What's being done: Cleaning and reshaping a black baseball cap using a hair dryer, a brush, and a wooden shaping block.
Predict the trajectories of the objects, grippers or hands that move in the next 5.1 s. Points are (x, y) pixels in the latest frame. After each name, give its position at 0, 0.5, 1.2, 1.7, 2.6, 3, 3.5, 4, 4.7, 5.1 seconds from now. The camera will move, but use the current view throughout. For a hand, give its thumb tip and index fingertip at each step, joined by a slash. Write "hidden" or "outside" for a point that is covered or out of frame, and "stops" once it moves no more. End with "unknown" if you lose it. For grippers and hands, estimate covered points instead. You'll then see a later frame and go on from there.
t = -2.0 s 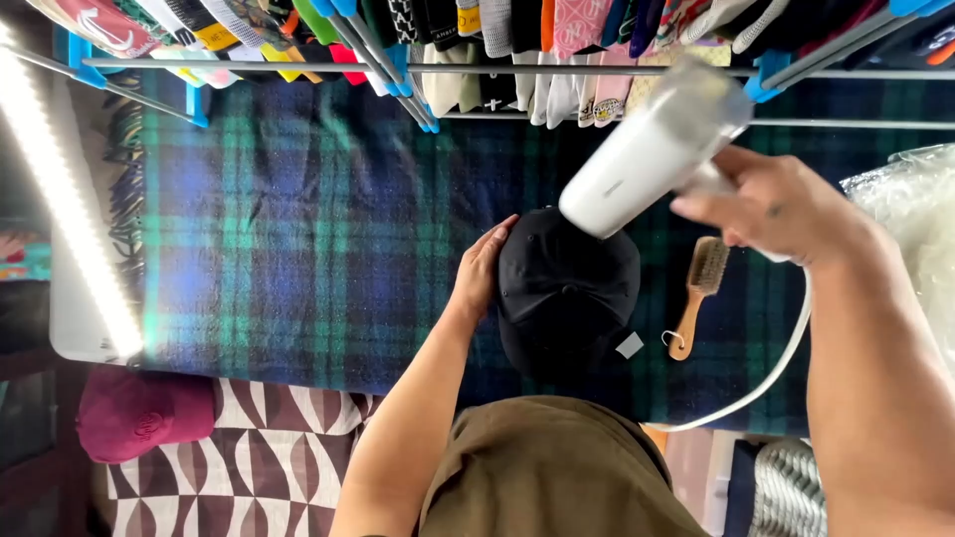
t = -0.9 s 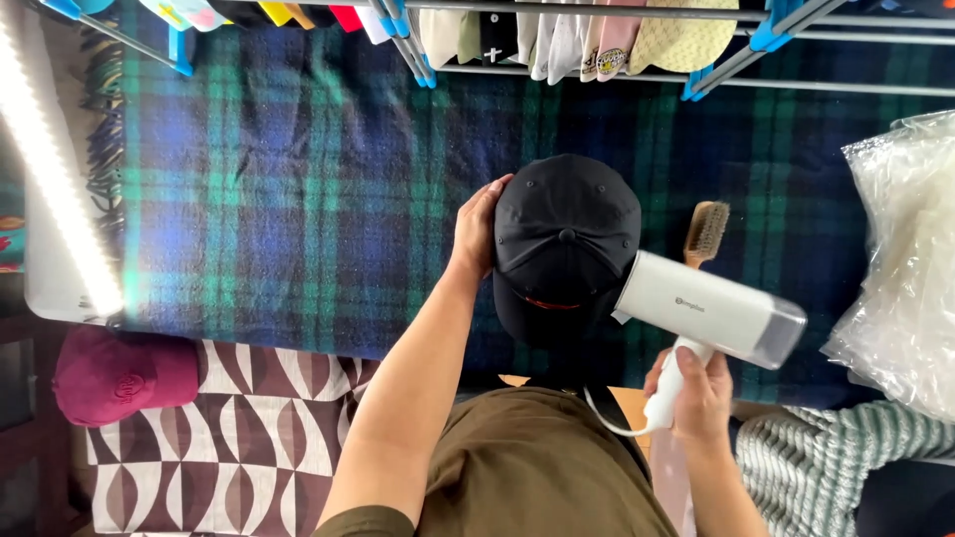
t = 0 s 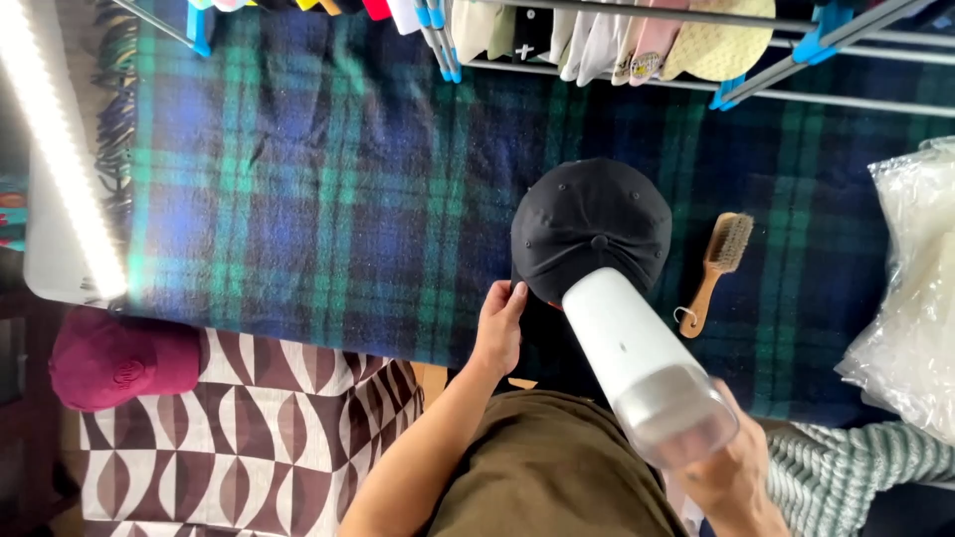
white handheld hair dryer: (645, 365) (643, 382) (595, 346) (665, 376) (518, 349) (603, 385) (672, 371) (555, 368) (616, 394) (692, 359)
left hand: (519, 288)/(526, 291) (523, 286)/(529, 289) (521, 287)/(525, 292) (510, 284)/(519, 290) (480, 279)/(525, 291) (510, 294)/(519, 298) (511, 298)/(520, 298) (488, 291)/(525, 300) (513, 297)/(525, 295) (516, 300)/(538, 296)
right hand: (651, 430)/(679, 381) (647, 453)/(677, 406) (628, 388)/(644, 337) (677, 426)/(700, 388) (571, 392)/(559, 380) (650, 408)/(638, 373) (691, 401)/(691, 363) (594, 416)/(600, 373) (644, 394)/(633, 378) (720, 365)/(714, 350)

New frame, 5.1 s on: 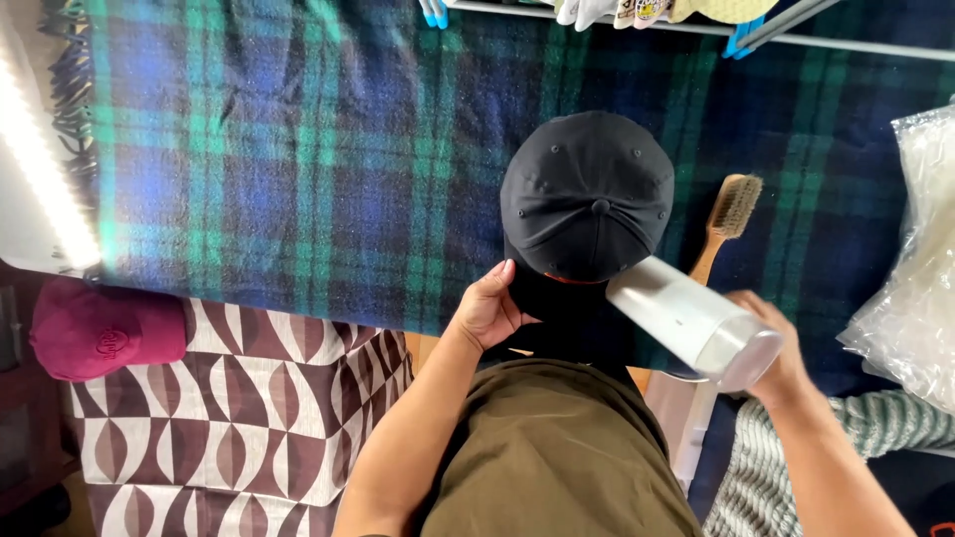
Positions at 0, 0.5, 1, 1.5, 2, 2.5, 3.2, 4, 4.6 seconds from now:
white handheld hair dryer: (692, 322) (560, 346) (641, 311) (705, 302) (775, 136) (769, 126) (712, 131) (738, 80) (738, 192)
left hand: (510, 264)/(533, 260) (503, 263)/(529, 269) (580, 125)/(595, 104) (573, 107)/(595, 110) (560, 104)/(588, 105) (559, 110)/(589, 114) (562, 118)/(592, 124) (555, 117)/(585, 121) (563, 113)/(590, 117)
right hand: (720, 328)/(716, 312) (600, 377)/(596, 330) (665, 356)/(687, 314) (693, 351)/(734, 320) (763, 196)/(773, 181) (761, 191)/(756, 171) (723, 201)/(740, 182) (754, 149)/(759, 123) (726, 238)/(721, 232)

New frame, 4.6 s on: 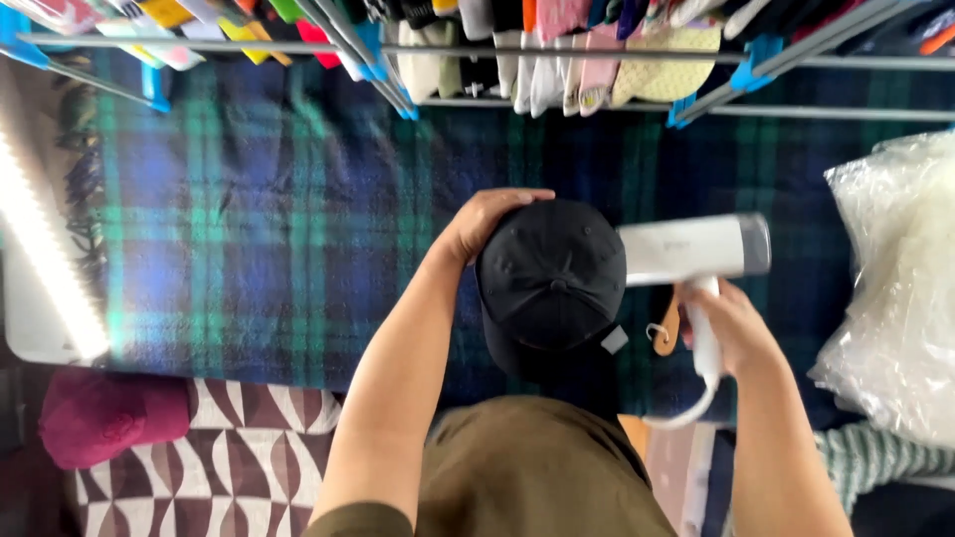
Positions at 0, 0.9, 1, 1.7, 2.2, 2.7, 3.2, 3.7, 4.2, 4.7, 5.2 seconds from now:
white handheld hair dryer: (694, 252) (375, 220) (444, 233) (573, 224) (564, 214) (458, 209) (574, 187) (458, 175) (439, 202) (422, 257) (478, 286)
left hand: (523, 197)/(549, 197) (402, 289)/(393, 245) (418, 295)/(408, 286) (504, 259)/(504, 209) (495, 252)/(489, 209) (449, 251)/(421, 231) (518, 235)/(502, 183) (442, 211)/(428, 213) (435, 240)/(428, 226) (436, 290)/(433, 285) (471, 319)/(450, 276)
right hand: (688, 295)/(685, 288) (541, 290)/(580, 226) (549, 270)/(601, 207) (529, 300)/(600, 213) (536, 297)/(647, 211) (539, 304)/(617, 213) (543, 315)/(616, 220) (562, 295)/(618, 215) (585, 269)/(616, 213) (591, 267)/(616, 216) (572, 266)/(615, 205)

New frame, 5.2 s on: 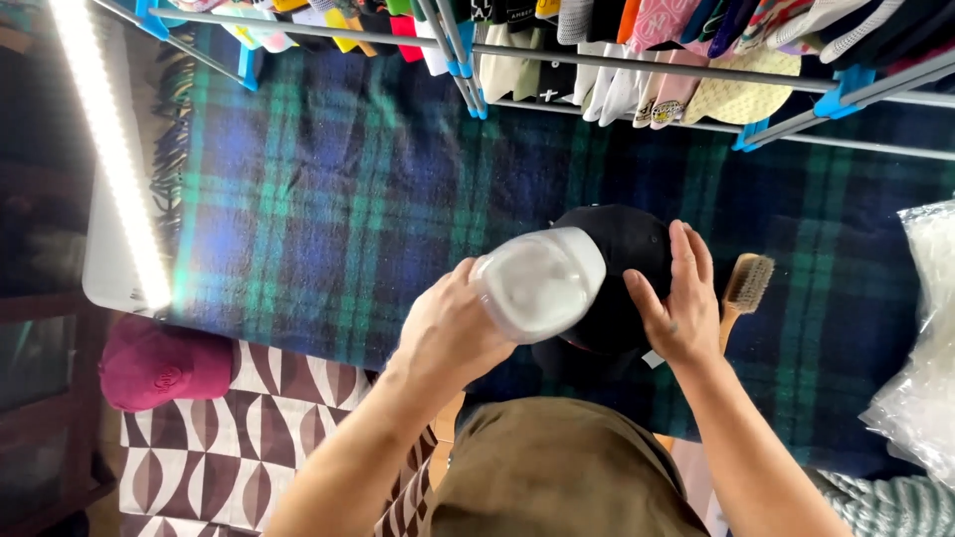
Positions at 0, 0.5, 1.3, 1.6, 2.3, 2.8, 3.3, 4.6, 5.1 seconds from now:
white handheld hair dryer: (537, 283) (527, 296) (480, 305) (478, 274) (505, 356) (507, 372) (523, 420) (647, 431) (687, 410)
left hand: (527, 315)/(511, 270) (495, 317)/(492, 272) (494, 338)/(492, 341) (490, 309)/(487, 306) (541, 383)/(513, 340) (521, 405)/(504, 367) (591, 485)/(579, 442) (537, 347)/(545, 330) (531, 342)/(537, 328)
right hand: (626, 276)/(678, 220) (633, 274)/(676, 221) (648, 271)/(682, 223) (652, 268)/(683, 224) (650, 262)/(683, 222) (652, 260)/(683, 219) (587, 498)/(590, 440) (672, 487)/(674, 442) (709, 478)/(710, 421)

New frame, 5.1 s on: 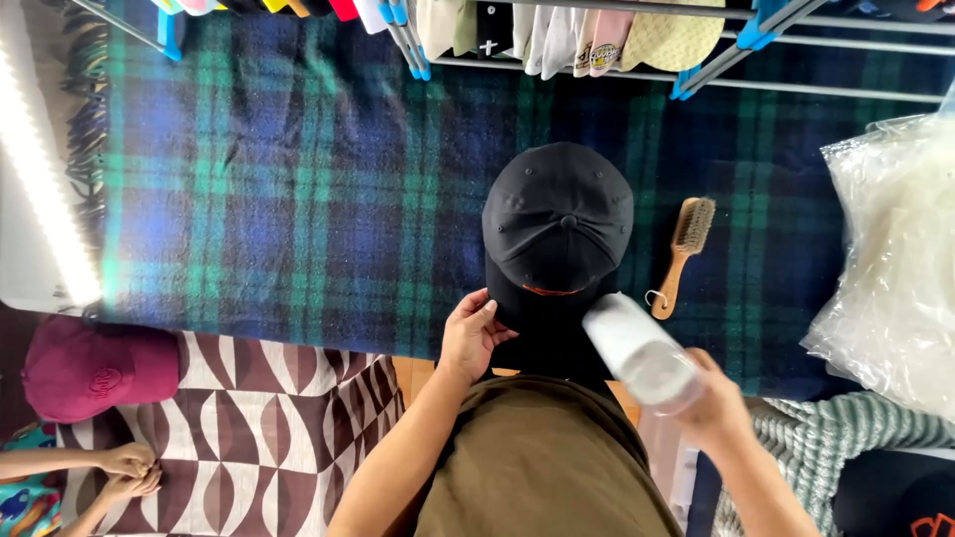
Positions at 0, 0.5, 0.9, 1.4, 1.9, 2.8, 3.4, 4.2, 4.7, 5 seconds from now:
white handheld hair dryer: (642, 352) (594, 350) (353, 259) (412, 190) stops
wooden bristle brush: (685, 248) (685, 248) (685, 248) (687, 251) (719, 242) (536, 362) (549, 351) (680, 295) (599, 364) (510, 317)
left hand: (490, 305)/(495, 292) (544, 408)/(545, 361) (408, 321)/(392, 279) (414, 235)/(396, 220) (428, 237)/(394, 208) (495, 310)/(502, 301) (498, 317)/(499, 311) (491, 316)/(495, 309) (498, 316)/(500, 313) (489, 309)/(487, 315)
right hand: (668, 413)/(664, 360) (610, 436)/(623, 328) (408, 367)/(407, 293) (674, 270)/(704, 265) (690, 277)/(705, 273) (572, 379)/(550, 346) (577, 379)/(574, 351) (679, 323)/(694, 325) (619, 398)/(627, 375) (553, 335)/(558, 339)

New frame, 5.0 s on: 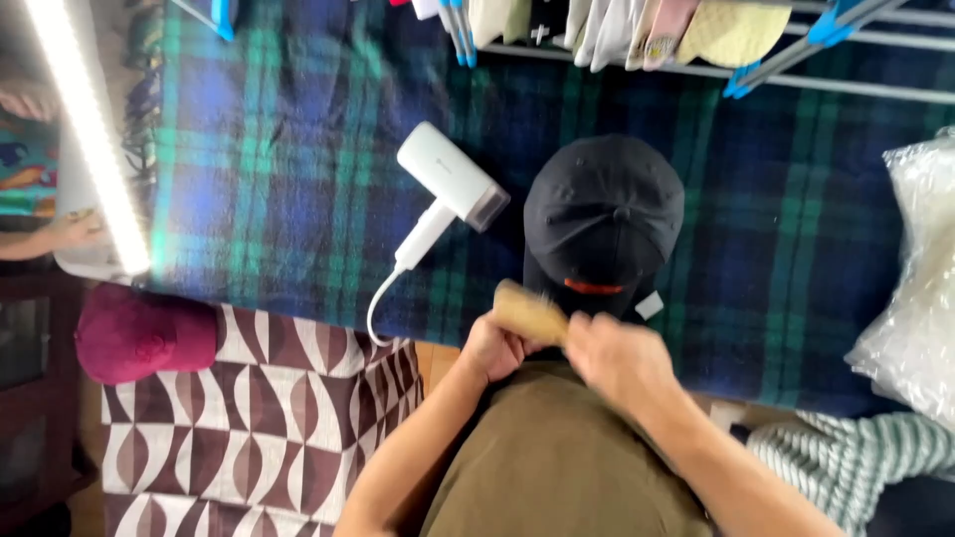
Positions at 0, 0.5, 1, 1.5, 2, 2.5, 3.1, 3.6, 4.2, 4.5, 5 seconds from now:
wooden bristle brush: (540, 319) (636, 323) (740, 282) (624, 248) (710, 238) (682, 254) (699, 167) (715, 250) (628, 217) (546, 125) (537, 175)
left hand: (517, 308)/(514, 315) (516, 302)/(524, 293) (517, 296)/(522, 294) (518, 297)/(522, 294) (517, 300)/(522, 298) (516, 299)/(521, 296) (518, 300)/(524, 299) (529, 322)/(531, 299) (583, 261)/(575, 237) (509, 145)/(511, 134) (503, 205)/(497, 193)
right hand: (582, 341)/(587, 345) (650, 339)/(668, 337) (727, 320)/(742, 315) (658, 284)/(660, 255) (713, 278)/(718, 284) (692, 290)/(682, 291) (717, 201)/(727, 202) (692, 306)/(702, 287) (637, 289)/(661, 267) (632, 294)/(662, 261) (637, 290)/(668, 259)

